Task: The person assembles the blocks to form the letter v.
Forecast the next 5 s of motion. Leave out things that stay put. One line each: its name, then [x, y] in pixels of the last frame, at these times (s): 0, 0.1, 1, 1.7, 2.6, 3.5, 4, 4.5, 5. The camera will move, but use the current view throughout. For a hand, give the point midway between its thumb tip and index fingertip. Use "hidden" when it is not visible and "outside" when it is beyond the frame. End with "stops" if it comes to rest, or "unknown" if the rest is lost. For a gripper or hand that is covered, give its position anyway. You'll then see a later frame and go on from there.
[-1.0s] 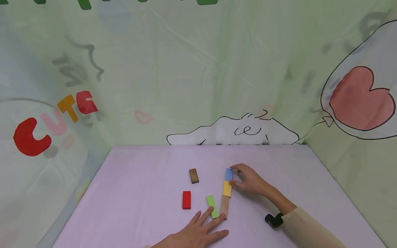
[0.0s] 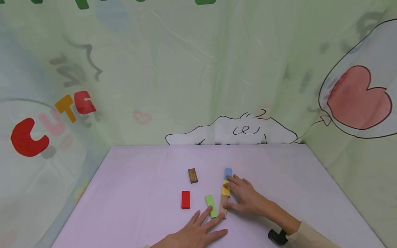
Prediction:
red block: [185, 200] [185, 200] [185, 200] [185, 200] [185, 200] [186, 200] [186, 198] [185, 193] [186, 188]
left hand: [233, 242] [233, 242] [233, 243] [233, 239] [205, 204] [194, 200] [193, 198] [193, 194] [193, 189]

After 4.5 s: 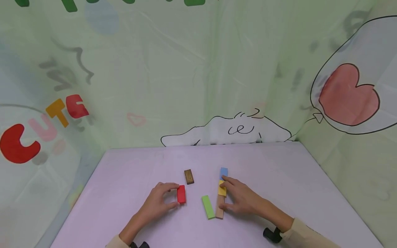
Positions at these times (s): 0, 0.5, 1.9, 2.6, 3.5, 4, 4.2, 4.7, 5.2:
red block: [181, 194] [182, 189] [194, 185] [200, 185] [202, 187] stops
left hand: [189, 195] [189, 190] [201, 186] [208, 185] [210, 188] stops

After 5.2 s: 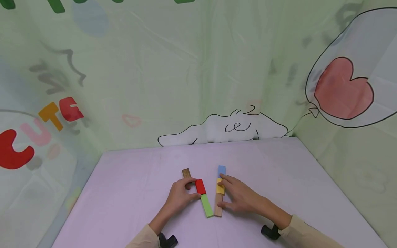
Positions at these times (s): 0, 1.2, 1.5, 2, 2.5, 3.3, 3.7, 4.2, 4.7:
left hand: [208, 187] [208, 187] [208, 188] [208, 187] [201, 181] [195, 176] stops

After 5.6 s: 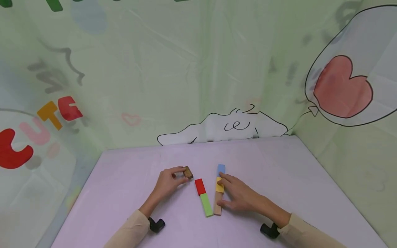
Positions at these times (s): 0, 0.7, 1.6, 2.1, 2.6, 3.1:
dark brown wooden block: [188, 173] [192, 172] [195, 172] stops
left hand: [197, 174] [201, 174] [204, 173] stops

